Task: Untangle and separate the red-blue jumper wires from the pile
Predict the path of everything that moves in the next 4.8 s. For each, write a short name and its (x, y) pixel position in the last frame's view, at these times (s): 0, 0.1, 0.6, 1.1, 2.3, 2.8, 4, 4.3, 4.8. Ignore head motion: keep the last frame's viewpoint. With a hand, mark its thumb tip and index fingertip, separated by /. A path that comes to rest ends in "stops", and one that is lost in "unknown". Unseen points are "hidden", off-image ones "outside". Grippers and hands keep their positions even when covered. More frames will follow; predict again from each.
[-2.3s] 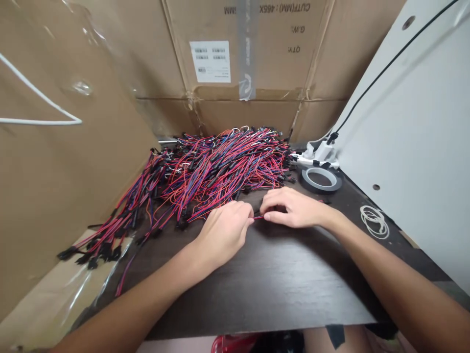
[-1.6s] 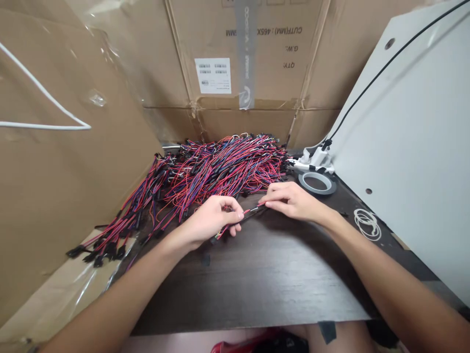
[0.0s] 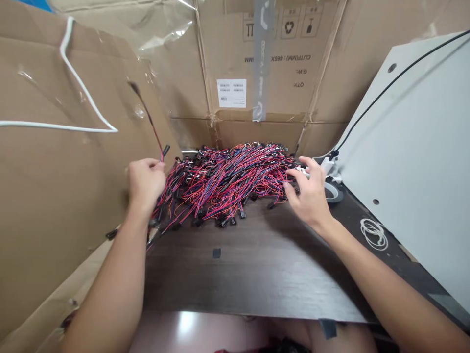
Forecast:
multicolored wire harness with black lead: hidden hidden hidden (282, 197) (305, 196) (308, 186) (311, 193) (310, 193) (298, 190)
left hand: (163, 167)/(165, 170) (164, 186)/(162, 189) (229, 185)/(224, 186) (237, 184)/(245, 172) (252, 213)/(256, 216) (244, 206)/(266, 191) (249, 193)/(240, 195) (240, 191)/(243, 188) (241, 197)/(243, 182)
right hand: (287, 184)/(285, 174) (281, 190)/(279, 187) (278, 194)/(277, 198) (276, 193)/(275, 198) (314, 173)/(316, 178) (338, 157)/(335, 170) (337, 159)/(329, 153) (333, 161)/(323, 162) (314, 168)/(308, 171)

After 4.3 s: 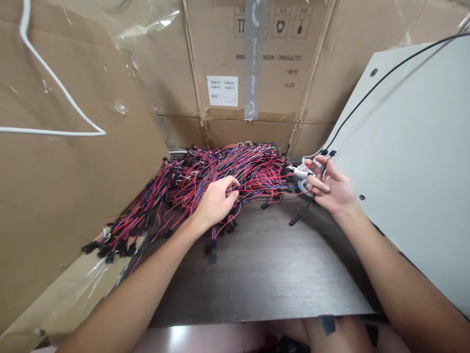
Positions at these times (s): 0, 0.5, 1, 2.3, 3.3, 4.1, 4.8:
multicolored wire harness with black lead: (305, 191) (292, 189) (283, 191) hidden hidden hidden hidden
red, blue and orange jumper wire: hidden hidden hidden hidden hidden (256, 212) (254, 223)
left hand: (236, 191)/(238, 188) (236, 198)/(237, 182) (214, 191)/(229, 179) (219, 218)/(214, 215) (226, 211)/(223, 211) (242, 212)/(244, 217) (220, 183)/(219, 186)
right hand: (327, 160)/(316, 161) (307, 167)/(302, 170) (295, 180)/(299, 180) (263, 202)/(261, 206) (264, 204)/(261, 204) (269, 196)/(277, 204) (273, 201)/(262, 186)

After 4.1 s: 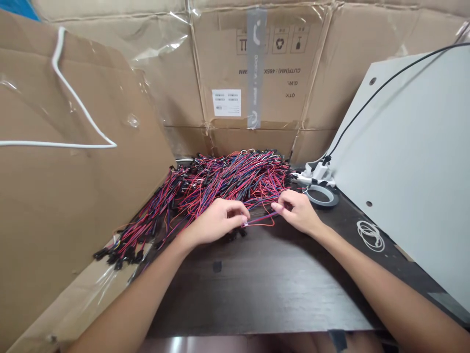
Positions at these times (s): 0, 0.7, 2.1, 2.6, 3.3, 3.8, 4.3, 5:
multicolored wire harness with black lead: hidden hidden (276, 197) (320, 143) (326, 244) (315, 242) (287, 221) (255, 243)
red, blue and orange jumper wire: (261, 220) (259, 230) (259, 230) (259, 230) (266, 229) hidden hidden hidden
left hand: (247, 219)/(249, 224) (225, 191)/(224, 194) (244, 228)/(244, 231) (240, 218)/(232, 218) (267, 238)/(268, 226) (224, 213)/(250, 215) (226, 205)/(237, 208) (252, 218)/(254, 222)
right hand: (274, 203)/(282, 211) (278, 208)/(266, 193) (275, 194)/(280, 196) (351, 161)/(363, 164) (330, 174)/(334, 179) (327, 176)/(333, 178) (326, 176)/(333, 178) (301, 194)/(303, 193)

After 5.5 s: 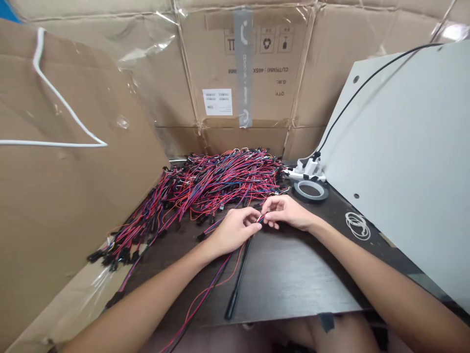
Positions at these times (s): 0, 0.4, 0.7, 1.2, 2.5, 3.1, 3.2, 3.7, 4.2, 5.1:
multicolored wire harness with black lead: (226, 265) (227, 264) (216, 266) (214, 265) (257, 270) (255, 268) (253, 270) (250, 275) (250, 255) (256, 251)
left hand: (261, 226)/(263, 222) (257, 223)/(258, 225) (257, 222)/(258, 225) (262, 222)/(260, 222) (265, 224)/(253, 217) (257, 215)/(250, 214) (257, 215)/(250, 213) (251, 214)/(247, 210) (235, 204)/(232, 202) (243, 202)/(240, 208)
right hand: (264, 219)/(264, 215) (266, 219)/(263, 214) (264, 213)/(269, 215) (264, 212)/(268, 217) (255, 226)/(257, 223) (256, 218)/(259, 215) (256, 217)/(260, 215) (265, 204)/(272, 204) (272, 202)/(279, 197) (262, 215)/(264, 211)

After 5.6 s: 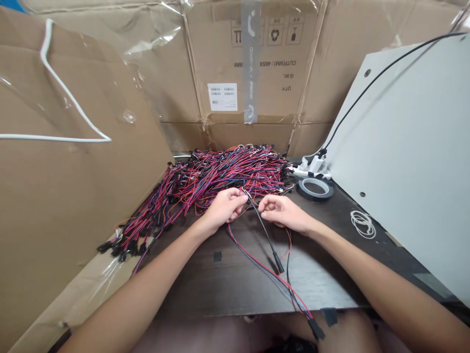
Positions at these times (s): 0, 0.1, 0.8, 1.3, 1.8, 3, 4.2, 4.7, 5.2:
multicolored wire harness with black lead: (263, 253) (264, 255) (274, 260) (270, 261) (268, 261) (255, 261) (256, 259) (255, 259) (259, 259)
left hand: (248, 198)/(244, 200) (248, 199)/(245, 201) (250, 202)/(249, 205) (251, 202)/(247, 208) (251, 203)/(247, 210) (251, 203)/(252, 208) (252, 203)/(247, 204) (249, 200)/(247, 197) (250, 202)/(246, 202)
right hand: (260, 216)/(261, 214) (257, 217)/(259, 218) (259, 208)/(263, 210) (259, 213)/(263, 214) (258, 216)/(264, 218) (264, 209)/(263, 213) (265, 206)/(265, 209) stops

